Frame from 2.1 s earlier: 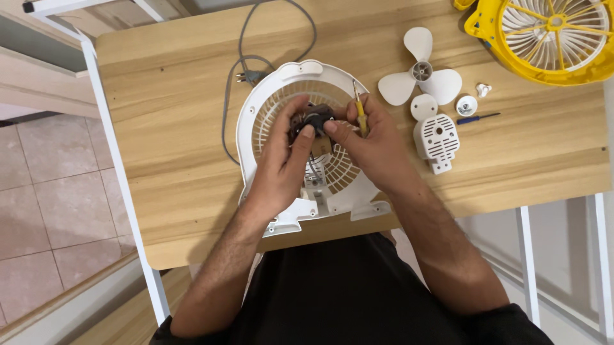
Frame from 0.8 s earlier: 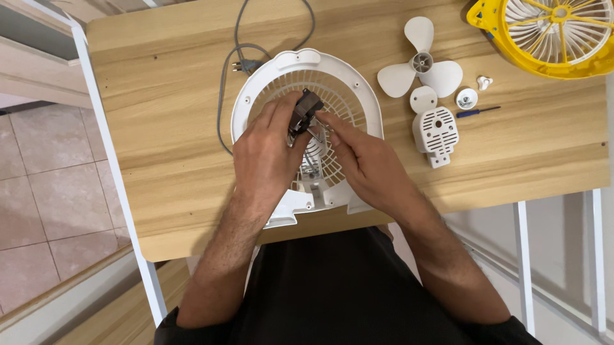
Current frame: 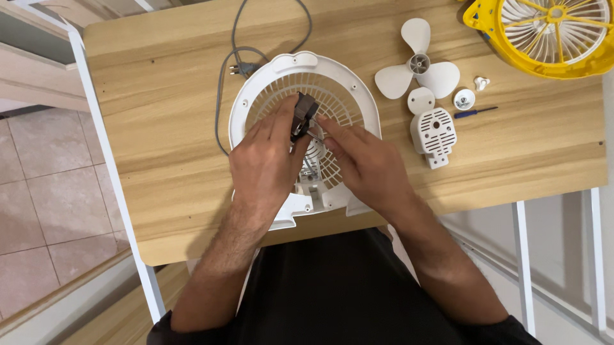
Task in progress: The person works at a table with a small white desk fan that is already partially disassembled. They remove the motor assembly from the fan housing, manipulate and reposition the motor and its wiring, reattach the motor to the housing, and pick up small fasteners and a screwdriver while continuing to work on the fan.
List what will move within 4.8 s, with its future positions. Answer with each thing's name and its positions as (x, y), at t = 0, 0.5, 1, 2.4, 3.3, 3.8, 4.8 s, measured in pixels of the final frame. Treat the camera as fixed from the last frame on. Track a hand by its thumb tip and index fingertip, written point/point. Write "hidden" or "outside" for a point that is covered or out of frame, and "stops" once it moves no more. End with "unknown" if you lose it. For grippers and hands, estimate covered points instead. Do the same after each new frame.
dark metal fan motor: (303, 116) (310, 116) (314, 115) (311, 135) (302, 109) (325, 114) (372, 127)
yellow screwdriver with clear handle: (324, 142) (329, 144) (326, 144) (347, 136) (332, 63) (374, 92) (451, 114)
small black rotary switch: (301, 100) (301, 100) (301, 100) (301, 100) hidden hidden (332, 105)
left hand: (307, 139)/(292, 99) (309, 137)/(300, 97) (310, 135)/(302, 98) (318, 130)/(309, 90) (302, 128)/(284, 87) (287, 155)/(278, 83) (342, 119)/(328, 100)
right hand: (329, 146)/(320, 119) (328, 144)/(331, 118) (328, 138)/(330, 128) (313, 171)/(328, 113) (309, 87)/(336, 75) (339, 92)/(351, 95) (403, 104)/(433, 115)

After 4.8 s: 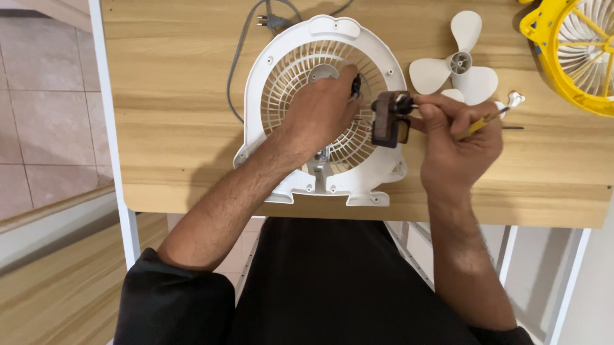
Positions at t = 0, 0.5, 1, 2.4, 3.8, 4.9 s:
dark metal fan motor: (391, 119) (351, 122) (329, 120) (323, 125) (328, 134) (327, 126)
yellow screwdriver with clear handle: (477, 125) (413, 116) (364, 108) (342, 105) (350, 112) (400, 102)
small black rotary switch: (356, 85) (335, 69) (330, 66) (327, 82) stops
left hand: (361, 103)/(351, 79) (320, 94)/(328, 83) (323, 83)/(326, 79) (317, 152)/(311, 106) (321, 158)/(314, 120) (329, 137)/(320, 120)
right hand: (430, 103)/(458, 122) (374, 106)/(398, 117) (335, 101)/(356, 108) (332, 110)/(335, 103) (333, 126)/(338, 120) (380, 102)/(390, 75)

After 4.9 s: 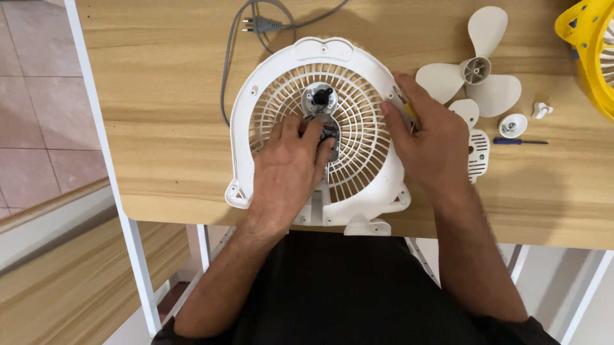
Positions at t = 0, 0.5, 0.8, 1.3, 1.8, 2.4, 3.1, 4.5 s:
yellow screwdriver with clear handle: (408, 107) (399, 112) (399, 109) (416, 98) (394, 106) (378, 133) (371, 144) (357, 140)
white fan housing with grille: (319, 134) (315, 135) (314, 135) (317, 132) (324, 130) (331, 127) (330, 135) (333, 136)
left hand: (329, 143)/(319, 124) (327, 145)/(312, 137) (323, 145)/(313, 128) (302, 146)/(303, 125) (288, 124)/(285, 101) (331, 157)/(331, 115) (328, 140)/(329, 130) (328, 140)/(332, 131)
right hand: (385, 107)/(397, 76) (376, 111)/(389, 78) (378, 107)/(389, 76) (389, 104)/(410, 72) (399, 131)/(391, 86) (374, 144)/(378, 136) (377, 152)/(384, 135) (367, 151)/(359, 141)

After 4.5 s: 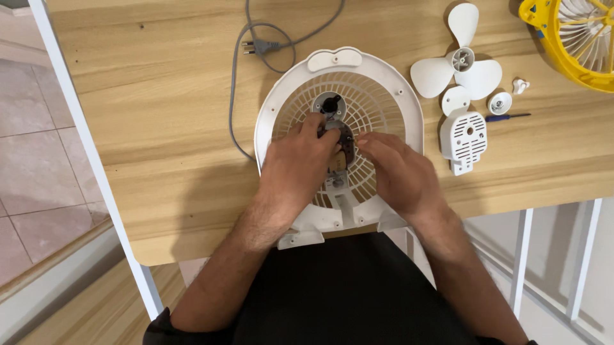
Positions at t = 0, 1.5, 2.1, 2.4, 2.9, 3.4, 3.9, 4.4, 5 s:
yellow screwdriver with clear handle: (360, 142) (341, 146) (343, 147) (343, 146) (336, 144) (346, 151) (347, 146) (439, 142) (415, 139)
white fan housing with grille: (339, 142) (344, 138) (350, 136) (350, 136) (350, 137) (350, 138) (348, 141) (342, 141) (327, 133)
left hand: (330, 147)/(332, 138) (289, 147)/(261, 98) (290, 149)/(264, 96) (287, 152)/(263, 99) (288, 149)/(265, 99) (288, 152)/(265, 100) (289, 152)/(263, 101) (299, 150)/(285, 110) (319, 134)/(330, 116)
right hand: (370, 151)/(363, 142) (348, 153)/(348, 137) (349, 151)/(348, 136) (351, 151)/(350, 135) (349, 154)/(342, 141) (343, 152)/(345, 138) (340, 152)/(348, 125) (427, 134)/(441, 105) (401, 145)/(411, 112)

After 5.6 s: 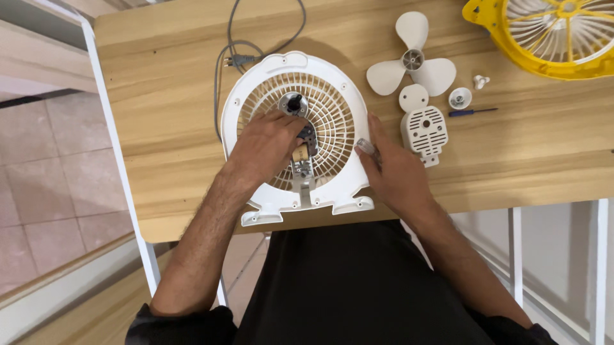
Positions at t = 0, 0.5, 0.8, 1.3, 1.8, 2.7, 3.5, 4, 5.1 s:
yellow screwdriver with clear handle: (367, 148) (362, 147) (366, 146) (338, 132) (318, 132) (317, 138) (385, 136) (381, 134) (356, 140)
small black rotary switch: (294, 103) (294, 103) (294, 103) (294, 103) (294, 103) (294, 103) (304, 103) (302, 108) (306, 102)
left hand: (299, 143)/(302, 129) (296, 143)/(301, 123) (287, 143)/(280, 110) (266, 114)/(263, 88) (296, 151)/(289, 102) (287, 146)/(277, 105) (303, 108)/(302, 101) (303, 113)/(300, 104) (308, 113)/(295, 107)
right hand: (359, 154)/(373, 114) (355, 153)/(369, 113) (358, 153)/(372, 114) (331, 142)/(328, 110) (321, 141)/(320, 128) (315, 147)/(313, 124) (363, 129)/(360, 118) (359, 129)/(355, 119) (348, 146)/(340, 124)

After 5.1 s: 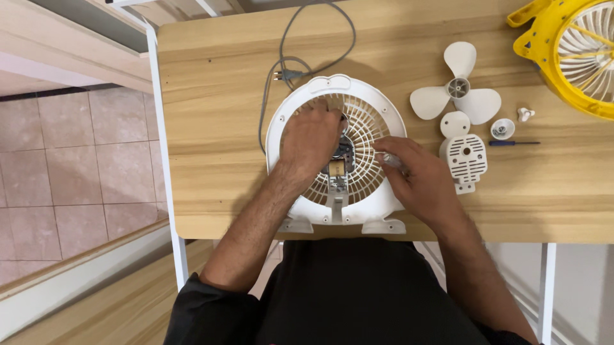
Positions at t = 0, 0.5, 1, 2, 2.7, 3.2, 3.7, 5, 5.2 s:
yellow screwdriver with clear handle: (390, 160) (394, 156) (394, 158) (401, 172) (510, 142) (484, 129) (489, 129) (482, 132) (480, 132)
white fan housing with grille: (337, 152) (339, 152) (339, 152) (334, 155) (323, 153) (314, 152) (313, 155) stops
small black rotary switch: (342, 118) (343, 118) (341, 120) (333, 123) (328, 124) stops
left hand: (342, 128)/(329, 121) (336, 131)/(337, 125) (337, 130)/(333, 119) (323, 130)/(331, 118) (294, 163)/(313, 137) (263, 173)/(273, 153) (273, 167)/(281, 148) (284, 165)/(293, 145) (286, 166)/(294, 146)
right hand: (381, 165)/(376, 143) (389, 162)/(383, 141) (388, 160)/(383, 141) (392, 168)/(388, 150) (509, 142)/(509, 131) (483, 135)/(485, 124) (490, 132)/(494, 124) (487, 138)/(487, 132) (487, 138)/(486, 133)

